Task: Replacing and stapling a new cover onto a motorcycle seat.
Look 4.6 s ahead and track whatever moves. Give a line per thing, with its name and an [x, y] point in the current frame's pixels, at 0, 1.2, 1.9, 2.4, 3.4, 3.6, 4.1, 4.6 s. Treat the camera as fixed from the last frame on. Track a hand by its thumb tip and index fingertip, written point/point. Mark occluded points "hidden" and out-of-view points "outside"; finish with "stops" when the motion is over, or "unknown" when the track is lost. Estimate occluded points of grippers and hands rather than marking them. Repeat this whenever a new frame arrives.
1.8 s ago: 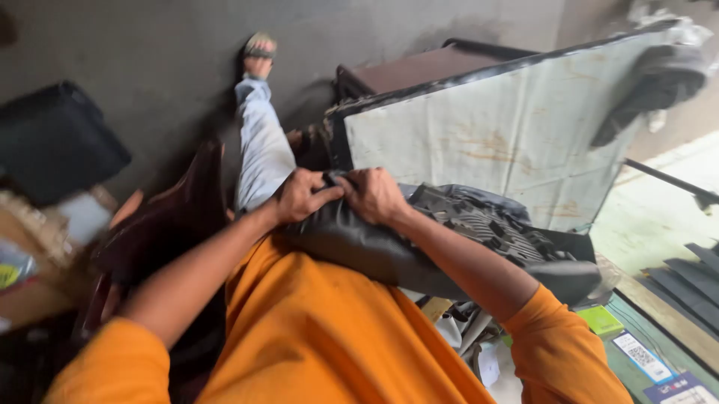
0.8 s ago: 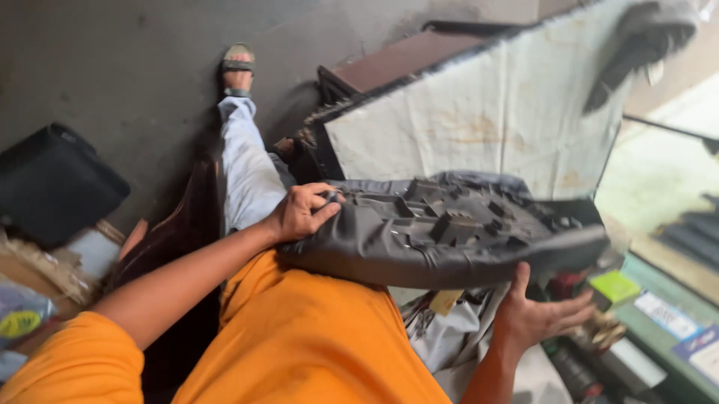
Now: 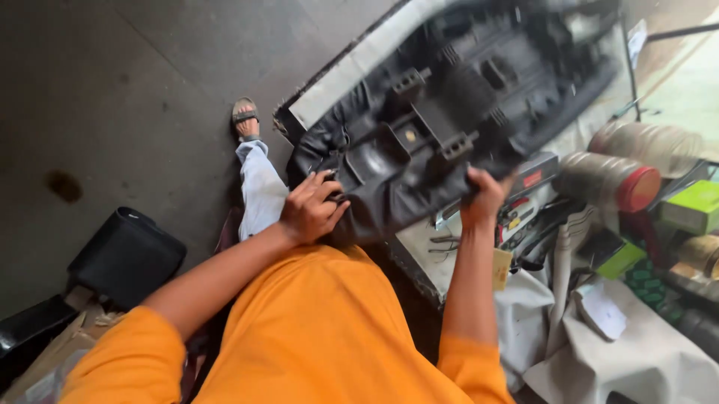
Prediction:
black motorcycle seat with vinyl cover: [455, 112] [404, 130] [406, 130] [407, 124] [414, 125] [415, 126] [411, 116] [415, 120]
orange and chrome staple gun: hidden [444, 188] [340, 241] [333, 240] [349, 227] [348, 228] [345, 238] [353, 216]
left hand: [347, 204]/[332, 205] [354, 206]/[341, 200] [331, 202]/[329, 198] [317, 195]/[347, 217] [340, 192]/[349, 189] [342, 208]/[348, 188] [358, 189]/[348, 176] [345, 183]/[343, 180]
right hand: [475, 175]/[512, 146] [438, 193]/[445, 205] [327, 245]/[338, 232] [318, 233]/[334, 237] [351, 236]/[348, 235] [345, 240]/[343, 238] [342, 254]/[345, 245] [355, 234]/[356, 230]

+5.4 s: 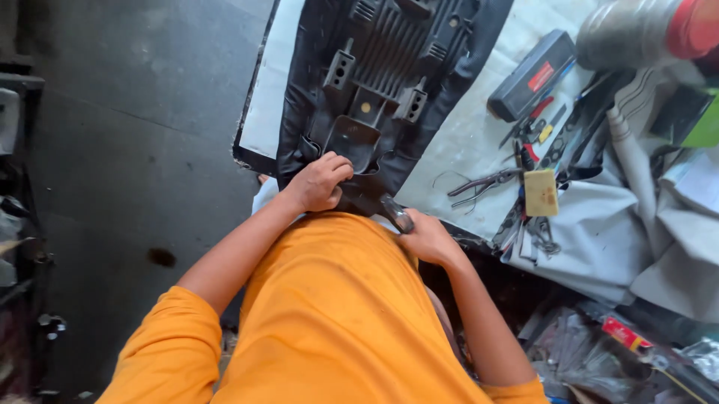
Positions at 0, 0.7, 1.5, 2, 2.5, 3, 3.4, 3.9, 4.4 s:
black motorcycle seat with vinyl cover: [379, 81] [388, 91] [401, 67] [402, 69] [393, 81] [404, 64] [403, 59] [405, 67] [395, 90]
orange and chrome staple gun: [397, 215] [399, 219] [415, 216] [415, 216] [397, 213] [383, 205] [387, 201] [386, 202] [412, 224]
left hand: [335, 187]/[349, 177] [372, 199]/[354, 181] [379, 203]/[375, 201] [381, 202]/[370, 193] [362, 187]/[354, 190] [355, 186]/[352, 190] [359, 184]/[355, 185] [357, 185]/[354, 186] [364, 214]/[349, 205]
right hand: [398, 239]/[400, 225] [407, 241]/[403, 224] [419, 233]/[414, 212] [418, 230]/[410, 207] [409, 226]/[400, 210] [394, 210]/[398, 205] [390, 215]/[393, 205] [385, 208]/[393, 201] [419, 244]/[418, 227]

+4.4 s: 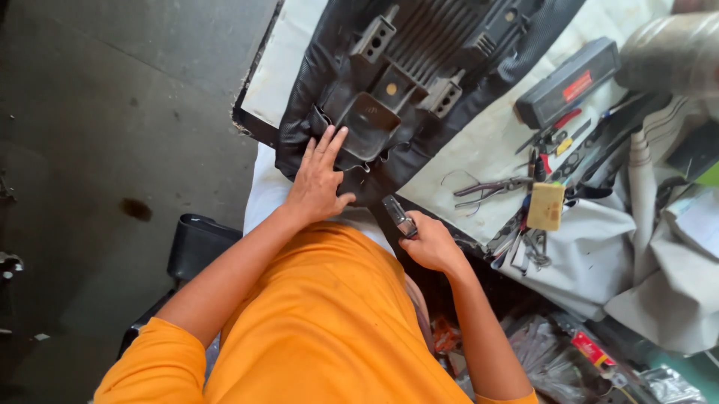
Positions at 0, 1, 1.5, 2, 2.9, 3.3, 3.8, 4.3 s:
black motorcycle seat with vinyl cover: [410, 67] [410, 62] [397, 77] [402, 91] [414, 81] [417, 60] [412, 64] [407, 85]
orange and chrome staple gun: [400, 218] [357, 198] [366, 214] [402, 262] [440, 215] stops
left hand: [351, 199]/[337, 186] [337, 172]/[332, 176] [334, 182]/[333, 174] [347, 205]/[338, 208] [346, 210]/[337, 199] [343, 197]/[339, 192] [338, 201]/[330, 201] [349, 201]/[343, 197]
right hand: [404, 240]/[405, 222] [368, 214]/[374, 205] [371, 227]/[374, 214] [394, 279]/[402, 274] [382, 197]/[381, 191] [367, 184]/[368, 182] [388, 195]/[387, 186] [475, 199]/[486, 193]

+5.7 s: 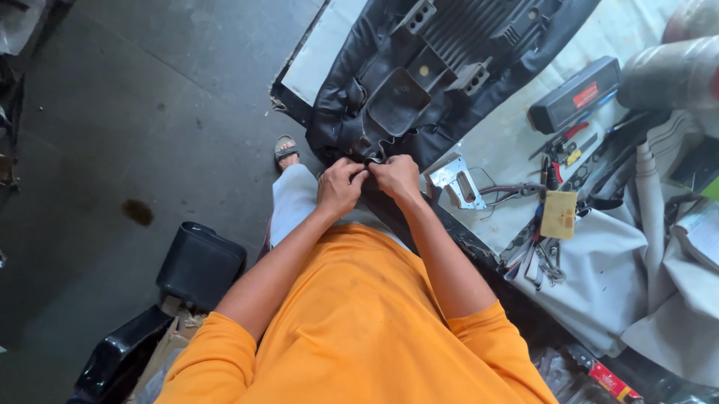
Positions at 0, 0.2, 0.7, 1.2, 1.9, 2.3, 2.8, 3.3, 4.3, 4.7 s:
black motorcycle seat with vinyl cover: [438, 56] [437, 51] [432, 52] [426, 62] [424, 73] [420, 70] [423, 71] [423, 47] [423, 50] [418, 60]
orange and chrome staple gun: [457, 183] [457, 183] [457, 183] [457, 183] [457, 183] [457, 183] [457, 183] [450, 168] [360, 181] [352, 187]
left hand: [365, 172]/[364, 169] [367, 170]/[364, 166] [365, 185]/[360, 184] [358, 182]/[355, 186] [366, 187]/[361, 187] [362, 197]/[362, 200] [398, 217]/[403, 213] [363, 173]/[358, 169] [341, 163]/[342, 158] [340, 162]/[341, 105]
right hand: [371, 163]/[381, 174] [433, 161]/[433, 161] [413, 187]/[416, 182] [436, 199]/[437, 195] [408, 208]/[408, 203] [405, 210]/[405, 205] [409, 222]/[407, 215] [410, 181]/[443, 164] [351, 204]/[359, 186] [335, 200]/[351, 187]

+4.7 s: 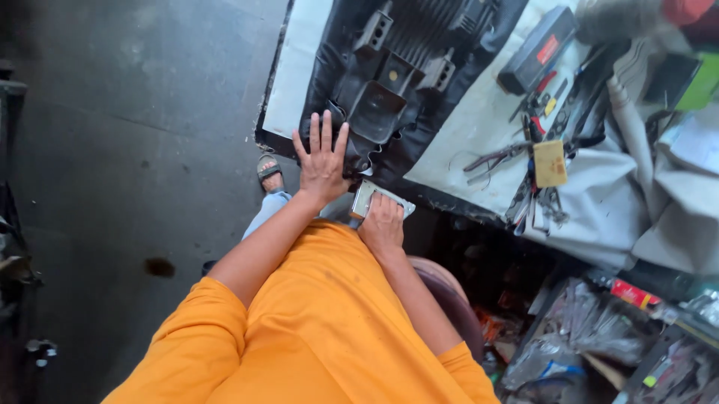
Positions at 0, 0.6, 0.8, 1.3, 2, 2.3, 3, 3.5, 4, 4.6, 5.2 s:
black motorcycle seat with vinyl cover: [402, 62] [407, 66] [401, 64] [398, 70] [407, 62] [400, 63] [408, 60] [413, 51] [430, 49] [442, 41] [447, 32]
orange and chrome staple gun: [380, 202] [376, 203] [374, 201] [376, 214] [371, 194] [365, 195] [423, 225] [426, 159] [430, 148] [432, 139] [447, 155]
left hand: [357, 177]/[346, 127] [351, 176]/[342, 121] [349, 175]/[344, 122] [349, 181]/[344, 121] [340, 166]/[344, 116] [344, 164]/[342, 118] [374, 169]/[352, 113] [374, 175]/[350, 121] [377, 178]/[357, 131] [378, 182]/[361, 138] [412, 156]/[390, 115]
right hand: [362, 212]/[373, 195] [356, 213]/[368, 195] [361, 207]/[367, 195] [366, 223]/[370, 205] [378, 204]/[379, 196] [365, 209]/[373, 200] [421, 243]/[422, 232] [432, 177]/[429, 174] [437, 172]/[431, 166] [433, 163]/[435, 163] [447, 183]/[450, 177]

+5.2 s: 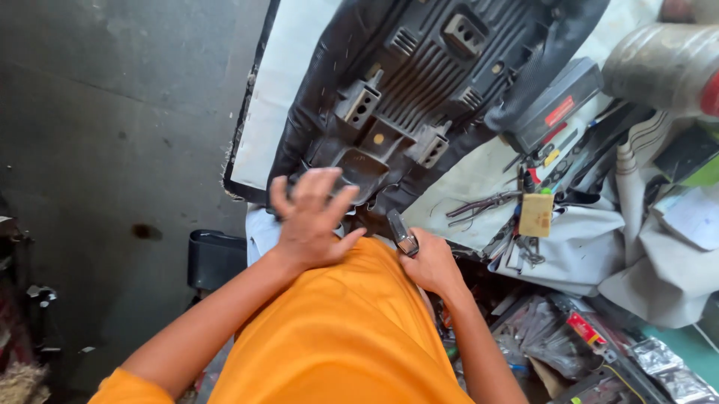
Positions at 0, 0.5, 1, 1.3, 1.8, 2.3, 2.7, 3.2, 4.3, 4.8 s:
black motorcycle seat with vinyl cover: [425, 90] [412, 94] [415, 100] [412, 101] [410, 101] [414, 105] [418, 115] [429, 91] [406, 9] outside
orange and chrome staple gun: [403, 235] [405, 252] [398, 250] [383, 249] [378, 235] [373, 227] [372, 229] [366, 227] [473, 201] [473, 201]
left hand: [363, 233]/[343, 186] [361, 228]/[367, 214] [350, 231]/[352, 222] [358, 225]/[353, 222] [356, 213]/[347, 195] [344, 209]/[356, 177] [323, 185]/[292, 145] [325, 174]/[288, 126] [296, 122]/[277, 128] [271, 130]/[240, 123]
right hand: [403, 252]/[409, 243] [401, 269]/[408, 257] [395, 268]/[401, 255] [386, 270]/[387, 248] [383, 250]/[387, 237] [375, 242]/[378, 230] [373, 241]/[378, 234] [378, 232]/[384, 222] [522, 193]/[521, 190] [576, 152]/[577, 147]

